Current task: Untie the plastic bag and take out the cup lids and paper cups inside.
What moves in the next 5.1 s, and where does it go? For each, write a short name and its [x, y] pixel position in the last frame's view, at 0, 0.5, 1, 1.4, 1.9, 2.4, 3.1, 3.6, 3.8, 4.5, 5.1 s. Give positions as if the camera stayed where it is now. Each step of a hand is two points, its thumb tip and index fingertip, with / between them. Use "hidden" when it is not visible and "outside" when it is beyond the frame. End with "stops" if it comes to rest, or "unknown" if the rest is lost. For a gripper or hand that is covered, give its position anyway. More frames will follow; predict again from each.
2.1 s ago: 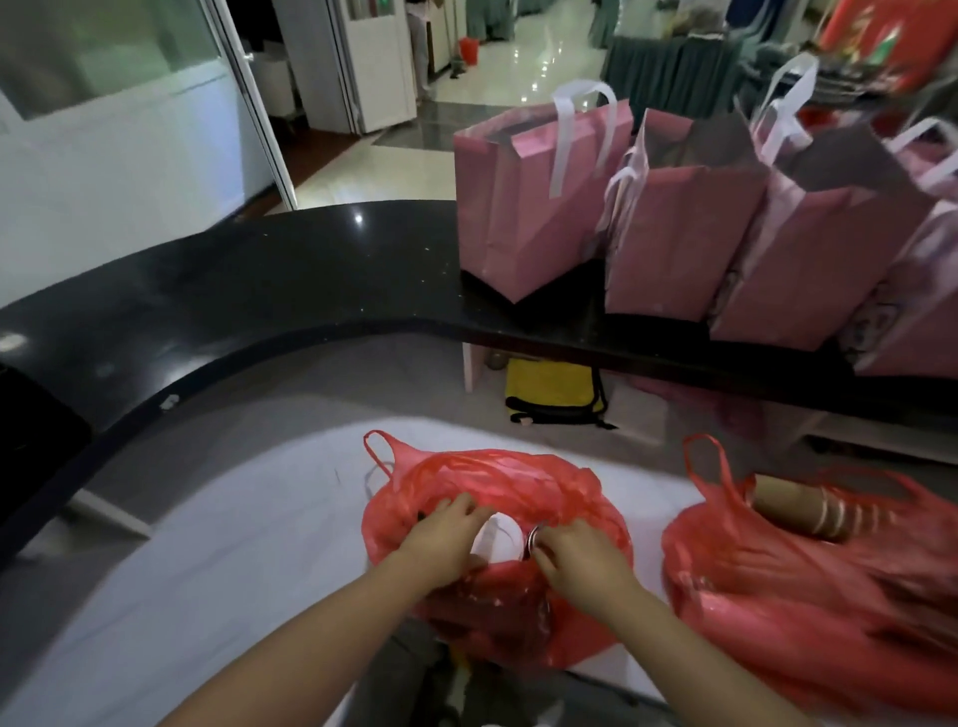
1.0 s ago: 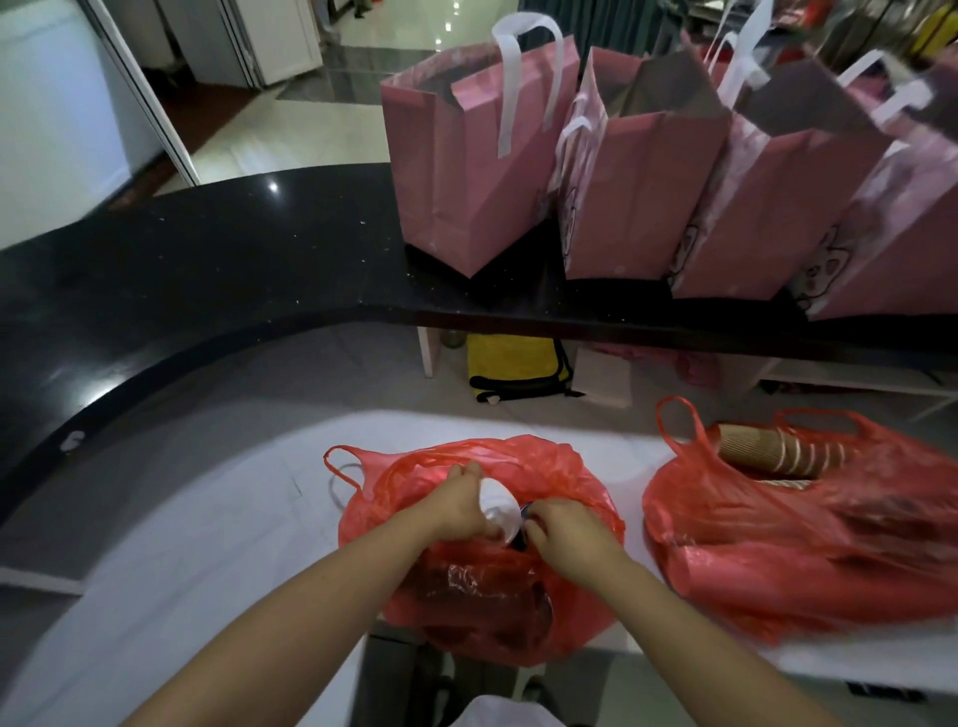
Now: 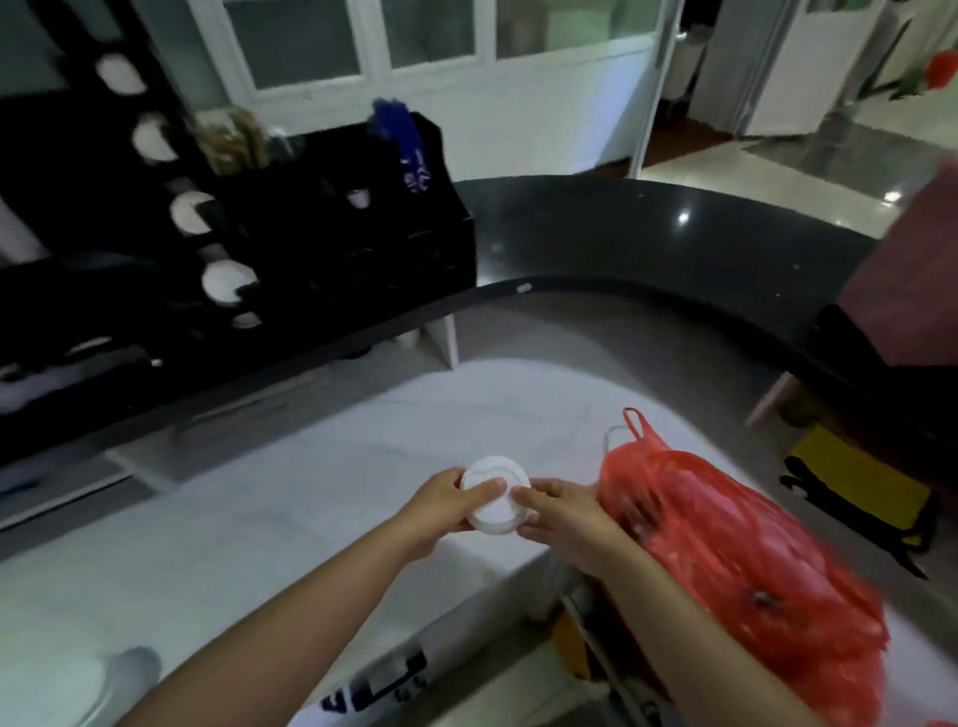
red plastic bag of lids: [748, 562] [748, 562] [748, 562] [748, 562] [748, 562] [733, 582] [707, 574] [717, 577] [735, 591] stops
stack of white lids: [495, 495] [218, 600] [142, 654] [171, 648] stops
stack of black lids: [759, 598] [759, 598] [759, 598] [759, 598] [759, 598] [759, 598] [780, 616] [795, 616] [807, 589] [535, 497] [250, 593]
left hand: [504, 483]/[493, 480] [165, 593]/[177, 587] [163, 684]/[168, 629] [238, 571]/[219, 598] [570, 510]/[550, 525] [747, 600]/[757, 610] [779, 620]/[758, 608] [786, 624]/[767, 611] [797, 585]/[782, 571] [517, 495]/[518, 494] [178, 614]/[190, 595]
right hand: [511, 489]/[511, 487] [251, 583]/[266, 585] [190, 625]/[224, 644] [338, 538]/[344, 546] [644, 519]/[655, 549] [803, 629]/[783, 612] [784, 668]/[800, 644] [813, 674]/[814, 644] [848, 674]/[838, 659] [552, 496]/[550, 509] [294, 582]/[305, 595]

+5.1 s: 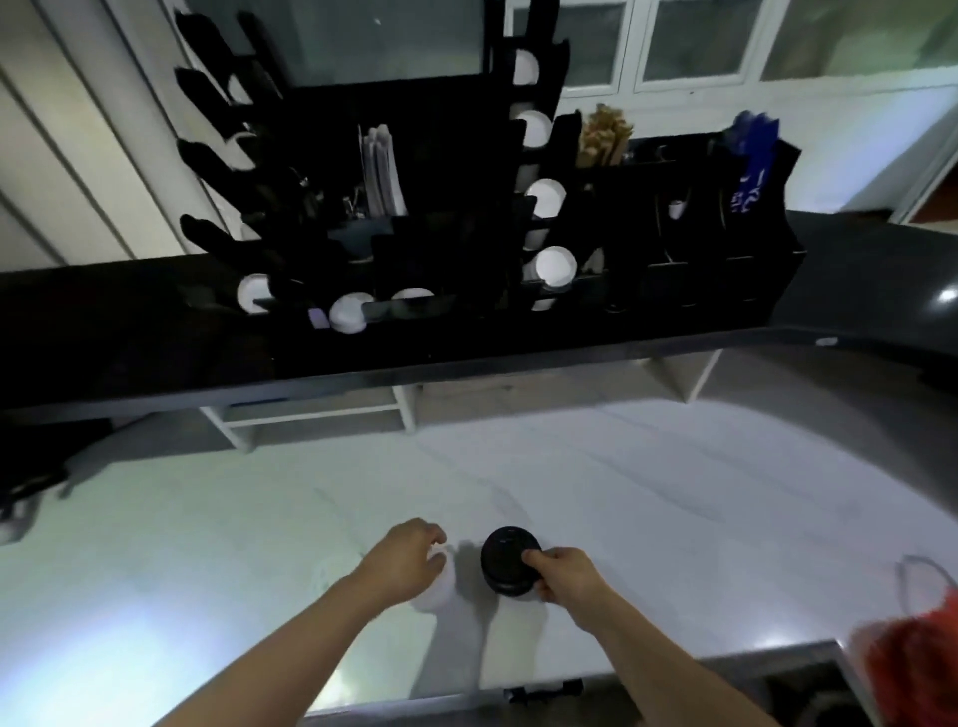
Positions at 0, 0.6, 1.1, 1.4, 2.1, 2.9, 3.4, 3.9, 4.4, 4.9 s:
red plastic bag of lids: [913, 667] [913, 667] [913, 667] outside outside outside outside outside outside outside
stack of black lids: [510, 561] [485, 557] stops
stack of black lids: hidden hidden hidden hidden outside outside outside outside outside [625, 558]
left hand: [439, 550]/[441, 535] [651, 542]/[654, 536] outside outside outside outside outside outside [932, 695]/[945, 690] [539, 605]/[544, 569]
right hand: [528, 563]/[536, 580] [705, 569]/[718, 609] outside outside outside outside outside outside outside [634, 546]/[647, 569]

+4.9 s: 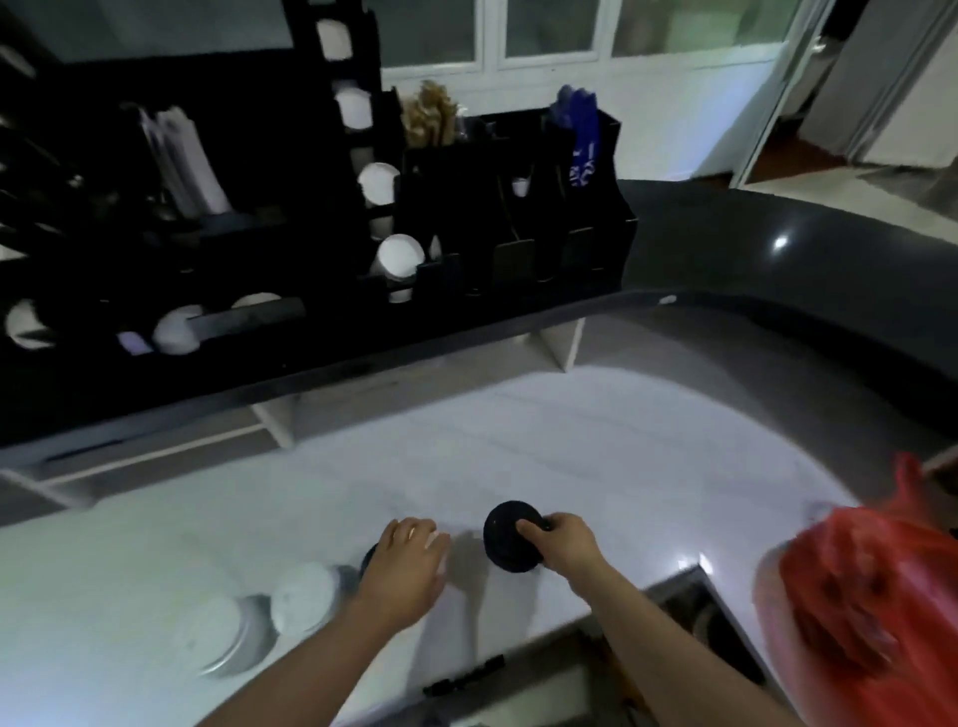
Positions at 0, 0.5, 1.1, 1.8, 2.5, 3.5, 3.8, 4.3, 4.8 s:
red plastic bag of lids: [876, 607] [876, 607] [876, 607] [930, 691] outside outside outside outside outside
stack of black lids: [513, 535] [475, 535] stops
stack of black lids: hidden hidden hidden [909, 640] [931, 644] [640, 505] [562, 508] [570, 501] [570, 501]
left hand: [433, 602]/[436, 565] [461, 540]/[440, 563] [832, 597]/[800, 599] [844, 625]/[836, 613] [847, 613]/[852, 609] [592, 497]/[593, 476] [511, 511]/[513, 499] [681, 495]/[687, 487] [911, 548]/[850, 520]
right hand: [518, 523]/[532, 541] [537, 515]/[544, 537] outside [881, 625]/[902, 658] [899, 633]/[913, 648] [639, 495]/[652, 518] [566, 498]/[576, 507] [773, 475]/[771, 497] [938, 606]/[924, 599]

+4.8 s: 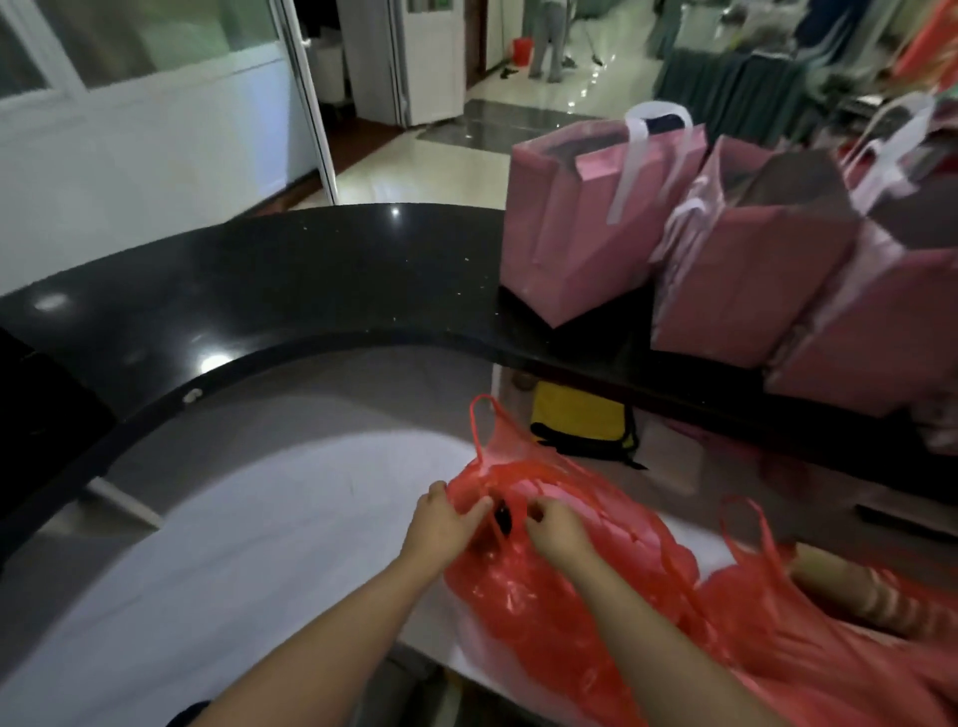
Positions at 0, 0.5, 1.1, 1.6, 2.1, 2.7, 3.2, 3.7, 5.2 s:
red plastic bag of lids: [569, 577] [585, 573] [578, 570] [567, 554] stops
red plastic bag of cups: [831, 645] [831, 645] [831, 645] [831, 645] [831, 645] [831, 645] [831, 645] outside outside
stack of black lids: [503, 517] [511, 517] [525, 514] [424, 506] [269, 630] stops
stack of black paper cups: hidden hidden hidden hidden hidden hidden outside outside [919, 674]
left hand: [488, 497]/[455, 494] [463, 506]/[479, 511] [466, 482]/[462, 490] [377, 509]/[383, 501] outside [299, 594]/[288, 631] [651, 538]/[648, 534] [859, 616]/[857, 615] outside/[943, 646]
right hand: [529, 520]/[525, 515] [492, 537]/[499, 507] [539, 525]/[550, 506] [441, 519]/[449, 495] [295, 645]/[272, 610] [360, 554]/[374, 564] [730, 525]/[753, 545] [927, 651]/[908, 654] outside

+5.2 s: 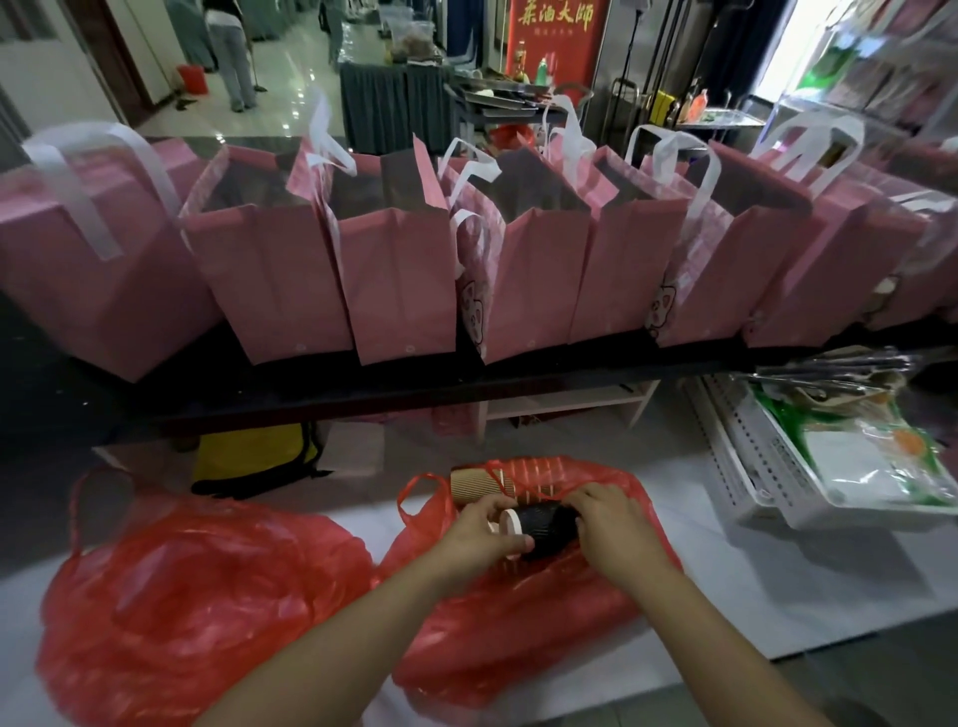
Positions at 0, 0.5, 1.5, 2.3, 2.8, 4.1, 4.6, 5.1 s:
red plastic bag of cups: [524, 592] [538, 566] [538, 566] [538, 566] [538, 566] [538, 566] [532, 568] [526, 554]
stack of black paper cups: [542, 529] [458, 479] outside hidden hidden hidden hidden hidden
left hand: [529, 547]/[518, 508] [431, 502]/[421, 457] unknown
right hand: [581, 521]/[561, 500] [478, 515]/[468, 439] outside unknown

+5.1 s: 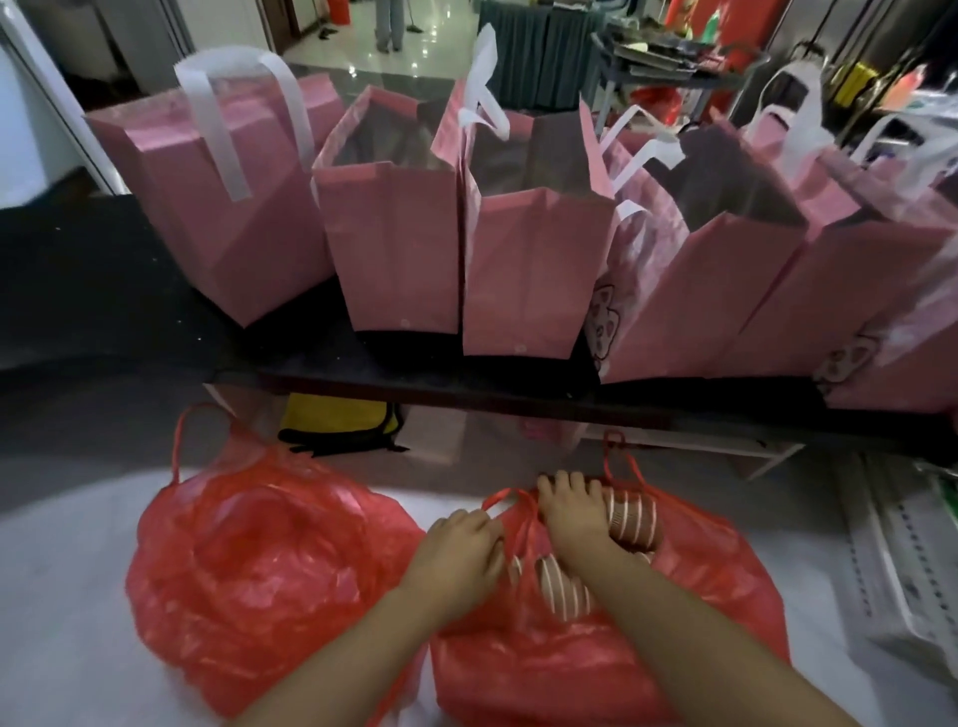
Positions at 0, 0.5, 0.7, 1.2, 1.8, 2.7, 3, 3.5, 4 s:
stack of brown paper cups: [602, 513] [594, 477] [578, 451] [268, 617] hidden hidden hidden hidden hidden
left hand: [497, 541]/[495, 539] [511, 520]/[511, 515] [500, 519]/[500, 507] [192, 711]/[187, 666] unknown
right hand: [555, 504]/[550, 480] [552, 491]/[558, 428] [543, 444]/[567, 381] [219, 606]/[232, 511] unknown

